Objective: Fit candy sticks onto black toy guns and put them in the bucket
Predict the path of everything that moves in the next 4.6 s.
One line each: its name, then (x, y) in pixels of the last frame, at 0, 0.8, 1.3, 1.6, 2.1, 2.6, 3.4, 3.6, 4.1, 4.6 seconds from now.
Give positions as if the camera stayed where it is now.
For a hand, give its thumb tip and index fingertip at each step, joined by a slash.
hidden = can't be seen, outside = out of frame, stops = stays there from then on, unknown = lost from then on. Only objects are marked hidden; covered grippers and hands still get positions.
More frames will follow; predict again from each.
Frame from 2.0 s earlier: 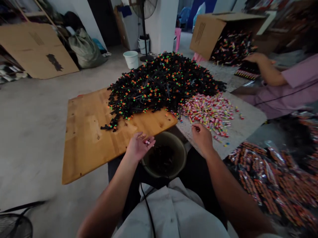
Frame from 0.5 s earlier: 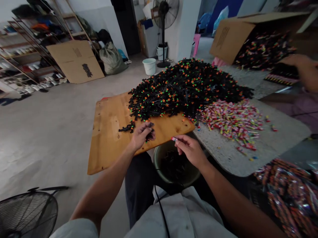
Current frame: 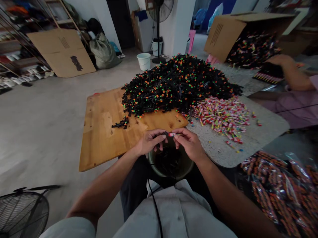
black toy gun: (162, 136) (163, 141) (166, 155) hidden hidden hidden hidden hidden hidden hidden
pink candy stick: (172, 135) (172, 140) (172, 152) hidden hidden hidden hidden hidden hidden hidden
black toy gun: (118, 125) (118, 125) (118, 125) (122, 123) (124, 128) (120, 124) (158, 129) stops
pink candy stick: hidden hidden hidden hidden (197, 121) (192, 135) (174, 136) (175, 135) (174, 137) (172, 137)
left hand: (168, 137)/(169, 137) (169, 143)/(170, 145) (145, 128)/(148, 127) (124, 123)/(124, 121) (125, 125)/(124, 124) (129, 124)/(125, 122) (157, 122)/(154, 125) (157, 123)/(154, 125) (157, 123)/(155, 127) (158, 124)/(156, 127)
right hand: (174, 135)/(172, 135) (173, 140)/(171, 139) (180, 139)/(178, 140) (192, 122)/(194, 120) (197, 124)/(199, 123) (187, 135)/(190, 135) (171, 136)/(173, 136) (173, 135)/(176, 135) (173, 138)/(174, 137) (172, 140)/(171, 137)

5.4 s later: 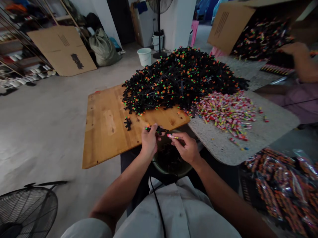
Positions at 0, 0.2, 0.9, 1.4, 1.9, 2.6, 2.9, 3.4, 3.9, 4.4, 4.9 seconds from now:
black toy gun: (128, 123) (128, 123) (128, 123) (128, 123) (128, 123) (128, 123) (128, 123) (129, 124) (137, 126) (156, 128) (157, 128)
pink candy stick: hidden hidden hidden hidden hidden hidden hidden hidden (186, 126) (166, 139) (167, 140)
left hand: (158, 123)/(157, 126) (158, 123)/(156, 127) (157, 124)/(153, 127) (156, 123)/(150, 127) (161, 127)/(159, 132) (167, 130)/(163, 133) (168, 134)/(165, 136) (129, 120)/(122, 120) (139, 118)/(139, 123) (153, 118)/(155, 123) (153, 119)/(155, 124)
right hand: (172, 140)/(171, 136) (172, 139)/(171, 136) (169, 142)/(167, 137) (169, 143)/(165, 137) (169, 142)/(164, 137) (171, 143)/(168, 137) (171, 145)/(168, 140) (204, 119)/(206, 120) (185, 128)/(186, 128) (168, 143)/(164, 139) (168, 141)/(166, 139)

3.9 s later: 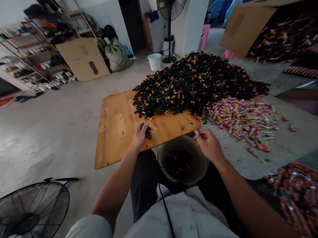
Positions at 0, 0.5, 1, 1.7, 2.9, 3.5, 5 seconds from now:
black toy gun: (147, 131) (167, 134) (168, 135) (168, 136) (172, 140) hidden hidden
pink candy stick: (197, 133) (175, 145) (177, 146) (178, 148) (184, 145) hidden hidden
black toy gun: hidden hidden hidden hidden hidden (148, 116) (191, 144)
left hand: (148, 122)/(148, 128) (163, 124)/(164, 129) (163, 124)/(165, 129) (165, 125)/(167, 130) (166, 131)/(168, 135) (152, 121)/(152, 114) (198, 149)/(193, 145)
right hand: (195, 134)/(197, 135) (178, 149)/(174, 145) (179, 148)/(176, 145) (182, 148)/(178, 147) (189, 144)/(187, 144) (209, 122)/(207, 122) (256, 152)/(257, 153)

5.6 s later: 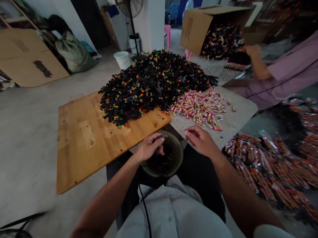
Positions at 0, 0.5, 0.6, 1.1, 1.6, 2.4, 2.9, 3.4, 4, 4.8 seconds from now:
black toy gun: (159, 140) (160, 141) (160, 142) (161, 142) (162, 142) (164, 144) hidden hidden hidden hidden
pink candy stick: (188, 132) (171, 140) (171, 140) (174, 139) (176, 137) (174, 140) hidden hidden hidden hidden
black toy gun: hidden hidden hidden hidden hidden hidden hidden (159, 104) (147, 117) (154, 129)
pink candy stick: hidden hidden hidden hidden hidden hidden hidden (210, 124) (196, 121) (164, 127)
left hand: (164, 138)/(166, 138) (166, 142)/(167, 144) (166, 142)/(166, 145) (167, 143)/(168, 145) (169, 143)/(171, 141) (171, 146)/(172, 150) (156, 127)/(157, 126) (168, 109)/(160, 103) (147, 122)/(148, 121) (152, 130)/(155, 134)
right hand: (186, 133)/(185, 132) (170, 140)/(168, 139) (170, 141)/(168, 139) (170, 140)/(170, 140) (173, 138)/(174, 138) (172, 138)/(172, 140) (182, 132)/(180, 134) (209, 123)/(212, 123) (194, 121)/(193, 121) (164, 131)/(166, 129)

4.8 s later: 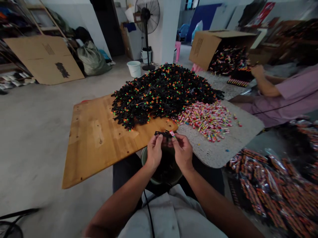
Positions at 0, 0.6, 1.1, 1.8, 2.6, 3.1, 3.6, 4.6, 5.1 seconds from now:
black toy gun: (163, 134) (163, 146) (165, 144) (165, 144) (165, 152) hidden hidden hidden hidden
pink candy stick: (172, 134) (176, 133) (174, 138) (174, 140) (174, 151) hidden hidden hidden hidden
black toy gun: hidden hidden hidden hidden hidden (141, 120) (143, 123) (159, 128) (160, 129)
pink candy stick: hidden hidden hidden hidden hidden (205, 131) (192, 130) (181, 132) (176, 135)
left hand: (162, 135)/(163, 139) (167, 141)/(165, 139) (172, 147)/(172, 143) (170, 149)/(173, 143) (170, 156)/(172, 151) (143, 125)/(142, 120) (143, 116)/(143, 120) (163, 128)/(160, 126) (166, 129)/(162, 128)
right hand: (173, 138)/(174, 136) (179, 136)/(175, 133) (177, 139)/(172, 138) (177, 141)/(172, 139) (176, 150)/(172, 149) (202, 132)/(206, 131) (192, 131)/(191, 134) (176, 134)/(179, 135) (175, 134)/(175, 134)

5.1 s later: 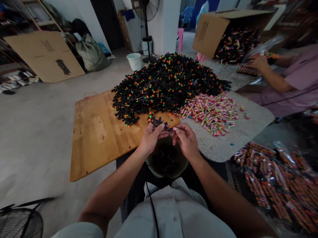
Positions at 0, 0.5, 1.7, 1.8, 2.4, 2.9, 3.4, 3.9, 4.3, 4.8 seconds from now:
black toy gun: (160, 124) (161, 125) (161, 141) hidden hidden hidden hidden hidden hidden hidden
pink candy stick: (177, 130) (178, 130) (177, 141) hidden hidden hidden hidden hidden hidden hidden
black toy gun: (151, 118) (151, 118) (151, 118) (151, 118) (149, 123) (156, 126) (160, 134) (160, 137) (158, 145) hidden
pink candy stick: hidden hidden hidden hidden (195, 119) (181, 122) (170, 130) (170, 134) (171, 139) hidden
left hand: (166, 124)/(162, 123) (166, 124)/(163, 124) (164, 145)/(162, 146) (157, 142)/(154, 147) (147, 124)/(151, 124) (157, 131)/(157, 127) (167, 137)/(168, 137) (169, 139)/(167, 142) (171, 142)/(167, 145) (142, 122)/(143, 121)
right hand: (176, 129)/(177, 129) (177, 129)/(176, 129) (173, 141)/(173, 143) (175, 140)/(175, 140) (196, 122)/(198, 120) (180, 124)/(180, 126) (170, 129)/(170, 130) (169, 133)/(168, 134) (171, 139)/(170, 140) (190, 134)/(189, 133)

